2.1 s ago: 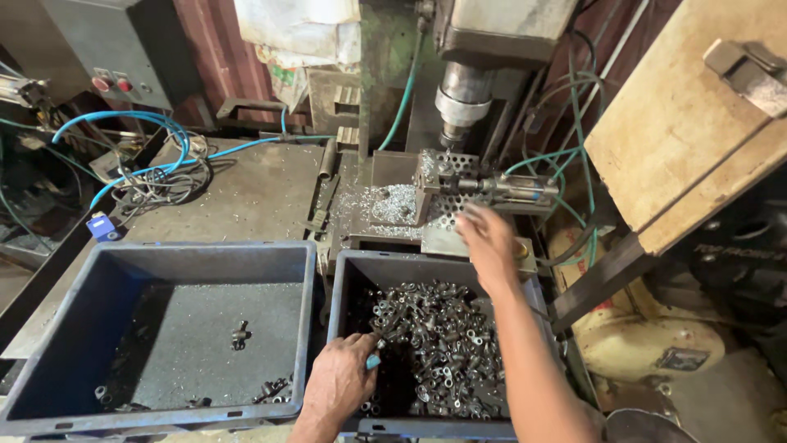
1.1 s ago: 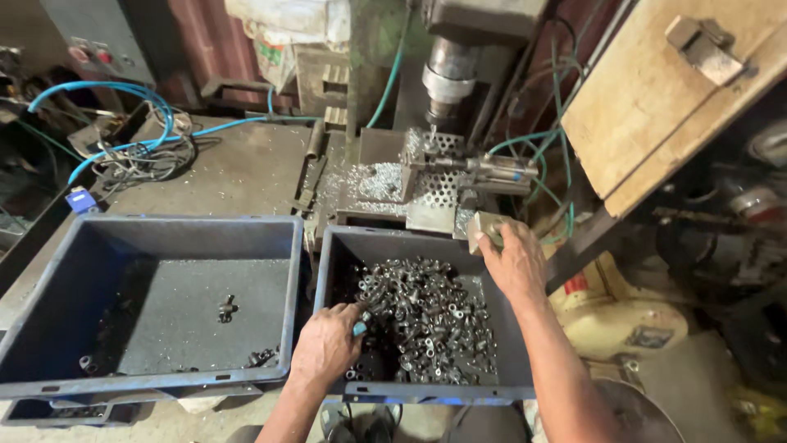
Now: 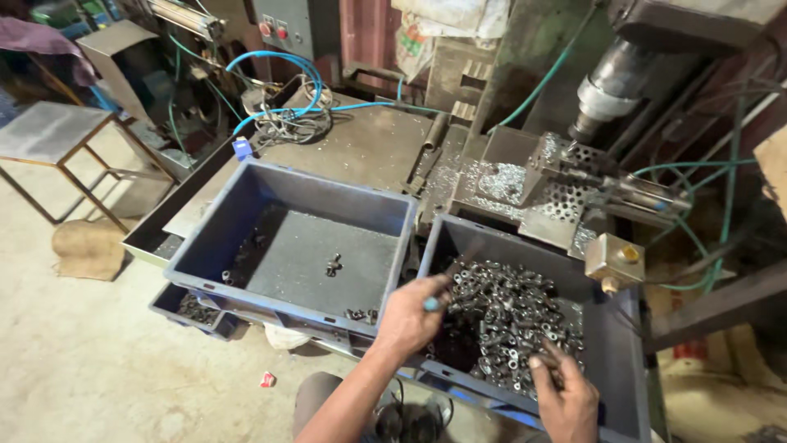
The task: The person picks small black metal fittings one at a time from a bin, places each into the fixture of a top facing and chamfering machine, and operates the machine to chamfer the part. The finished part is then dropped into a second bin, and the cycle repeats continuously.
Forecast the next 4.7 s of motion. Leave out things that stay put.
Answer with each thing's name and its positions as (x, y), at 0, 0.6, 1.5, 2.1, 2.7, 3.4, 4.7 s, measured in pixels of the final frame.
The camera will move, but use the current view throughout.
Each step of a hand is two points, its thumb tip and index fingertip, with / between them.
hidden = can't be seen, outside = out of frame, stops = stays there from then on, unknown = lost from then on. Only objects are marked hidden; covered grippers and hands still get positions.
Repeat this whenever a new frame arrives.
thin metal tool with teal handle: (445, 284) (320, 229) (470, 291) (502, 316) (506, 312) (489, 312) (440, 326)
small black metal fitting: (333, 265) hidden hidden (540, 352) (584, 357) (612, 358) (617, 346)
left hand: (444, 297)/(447, 280) (330, 258)/(327, 261) (499, 333)/(492, 316) (533, 360)/(524, 347) (523, 352)/(527, 331) (499, 324)/(500, 309) (441, 332)/(443, 318)
right hand: (535, 360)/(547, 339) (518, 368)/(530, 346) (505, 368)/(524, 338) (527, 371)/(524, 342) (581, 366)/(580, 349) (596, 368)/(599, 358) (608, 354)/(605, 343)

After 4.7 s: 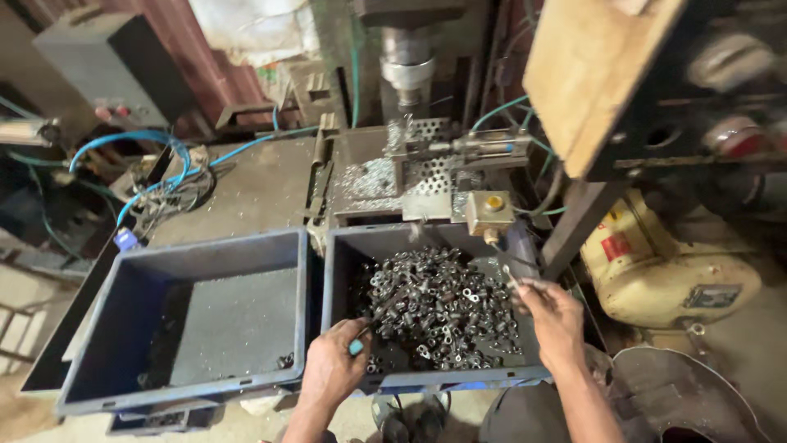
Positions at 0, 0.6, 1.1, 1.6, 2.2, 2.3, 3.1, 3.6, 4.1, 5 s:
thin metal tool with teal handle: (365, 332) (374, 328) (378, 318) (373, 329) (306, 309) (250, 286) (186, 322) (177, 317) (183, 320) (247, 298)
small black metal fitting: (515, 283) (427, 163) (422, 157) (419, 147) stops
left hand: (367, 337)/(366, 324) (372, 345)/(369, 319) (373, 344)/(370, 320) (376, 348)/(371, 317) (314, 309)/(309, 292) (258, 307)/(253, 284) (184, 336)/(184, 341) (189, 321)/(185, 325) (192, 328)/(189, 336) (269, 318)/(268, 305)
right hand: (522, 289)/(519, 281) (436, 164)/(436, 164) (426, 165)/(427, 153) (488, 218)/(500, 201) (478, 326)/(485, 295) (479, 325)/(485, 295) (481, 342)/(486, 321) (482, 345)/(489, 322) (464, 339)/(475, 318) (449, 336)/(454, 315)

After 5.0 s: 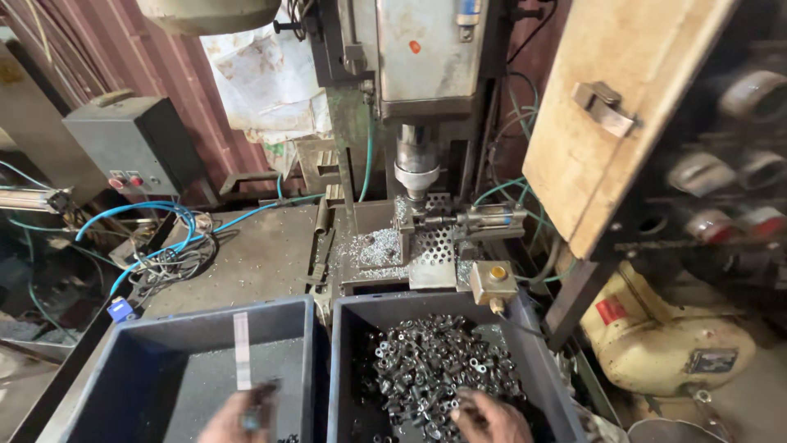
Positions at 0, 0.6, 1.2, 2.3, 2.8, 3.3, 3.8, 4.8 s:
thin metal tool with teal handle: (245, 375) (439, 404) (389, 376) (409, 231) (356, 351) (374, 376) (374, 376) (377, 358)
small black metal fitting: hidden (467, 408) (532, 377) (515, 378) (522, 381) (440, 259) (431, 231) (430, 222)
left hand: (267, 398)/(267, 383) outside/(446, 421) (396, 406)/(393, 382) (395, 236)/(395, 234) (366, 352)/(363, 339) (372, 381)/(373, 361) (374, 381)/(374, 363) (376, 378)/(376, 357)
right hand: (458, 415)/(461, 391) (464, 418)/(459, 409) (518, 381)/(524, 371) (512, 389)/(515, 383) (515, 388)/(516, 380) (451, 260)/(449, 258) (440, 222)/(439, 222) (490, 318)/(502, 278)

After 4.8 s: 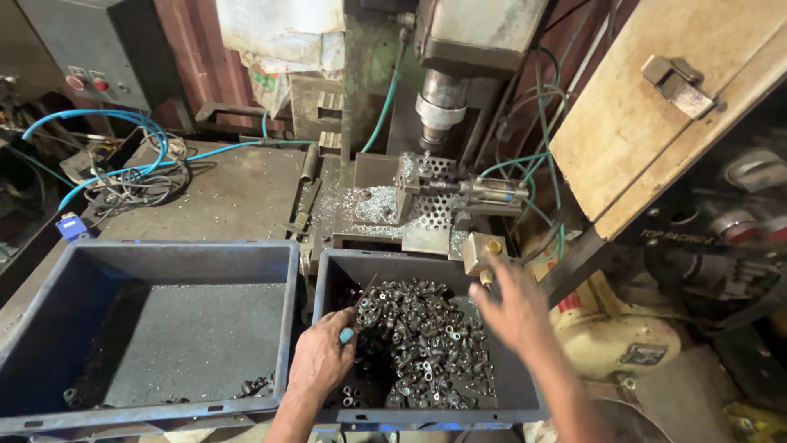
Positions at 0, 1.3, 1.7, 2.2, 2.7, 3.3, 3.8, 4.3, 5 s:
thin metal tool with teal handle: (357, 313) (153, 358) (157, 345) (299, 361) (376, 343) (250, 365) (395, 413) (335, 358) (356, 361)
small black metal fitting: hidden hidden hidden hidden (423, 378) (447, 372) (447, 370) (445, 368) (499, 345)
left hand: (353, 332)/(355, 311) (169, 389)/(164, 394) (178, 372)/(173, 376) (341, 394)/(342, 377) (410, 375)/(410, 372) (375, 395)/(369, 380) (365, 405)/(356, 373) (354, 399)/(350, 347) (360, 376)/(359, 350)
right hand: (475, 288)/(492, 252) (417, 386)/(428, 360) (415, 386)/(427, 361) (417, 393)/(428, 359) (426, 394)/(425, 363) (440, 380)/(438, 363) (442, 375)/(439, 361) (433, 375)/(438, 355) (490, 353)/(496, 345)

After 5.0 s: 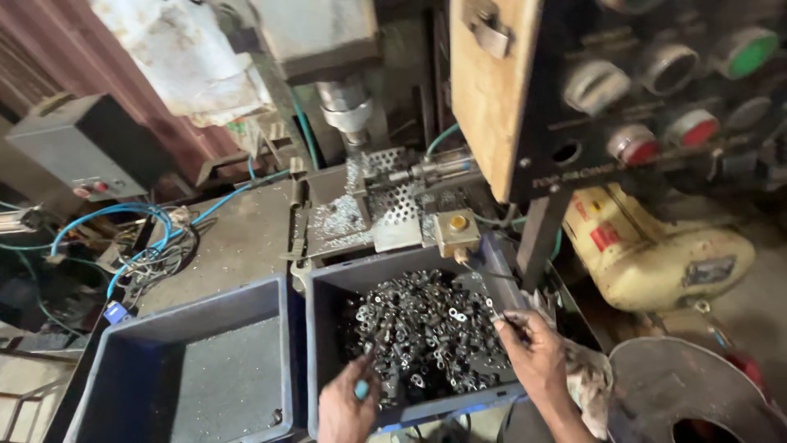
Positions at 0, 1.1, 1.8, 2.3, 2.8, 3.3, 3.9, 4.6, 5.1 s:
thin metal tool with teal handle: (368, 367) (332, 297) (359, 329) (361, 330) (362, 328) (362, 327) (361, 325) (203, 389) (200, 414)
small black metal fitting: (499, 316) (501, 319) (409, 233) (398, 183) (384, 181) stops
left hand: (375, 380)/(369, 355) (347, 296)/(342, 284) (355, 340)/(357, 323) (358, 344)/(356, 322) (359, 343)/(356, 322) (358, 340)/(356, 319) (357, 335)/(356, 318) (195, 398)/(196, 402) (227, 432)/(220, 429)
right hand: (499, 324)/(505, 315) (500, 326)/(503, 318) (423, 227)/(421, 226) (409, 179)/(414, 181) (426, 201)/(424, 194) (455, 244)/(471, 215) (465, 243)/(474, 212) (449, 353)/(452, 329) (451, 356)/(455, 332)

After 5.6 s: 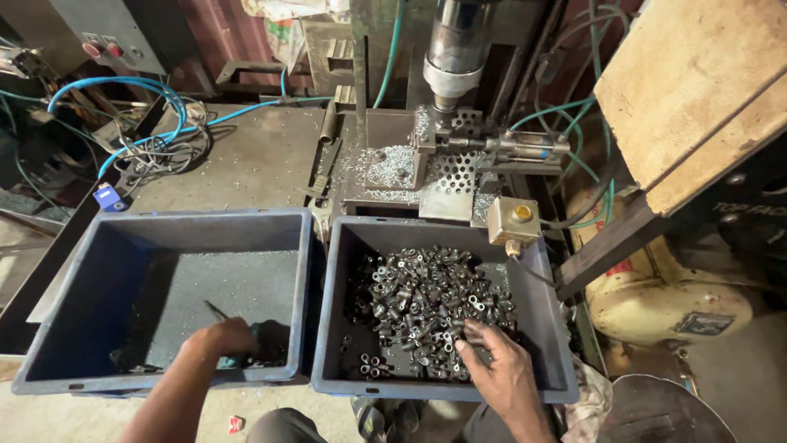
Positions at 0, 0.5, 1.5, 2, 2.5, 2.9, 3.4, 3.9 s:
thin metal tool with teal handle: (221, 317) (263, 304) (400, 280) (439, 296) (409, 223) (428, 150) (365, 173) (369, 280)
small black metal fitting: hidden hidden hidden (463, 332) (469, 328) (477, 314) (462, 315) (462, 252)
left hand: (255, 353)/(245, 347) (271, 344)/(267, 337) (438, 326)/(421, 310) (462, 340)/(450, 325) (411, 236)/(413, 211) (408, 152)/(411, 150) (385, 186)/(382, 177) (369, 284)/(370, 268)
right hand: (461, 344)/(469, 322) (460, 345)/(466, 322) (457, 348)/(467, 318) (462, 343)/(466, 328) (463, 333)/(469, 313) (465, 335)/(471, 307) (469, 327)/(468, 319) (474, 261)/(470, 249)

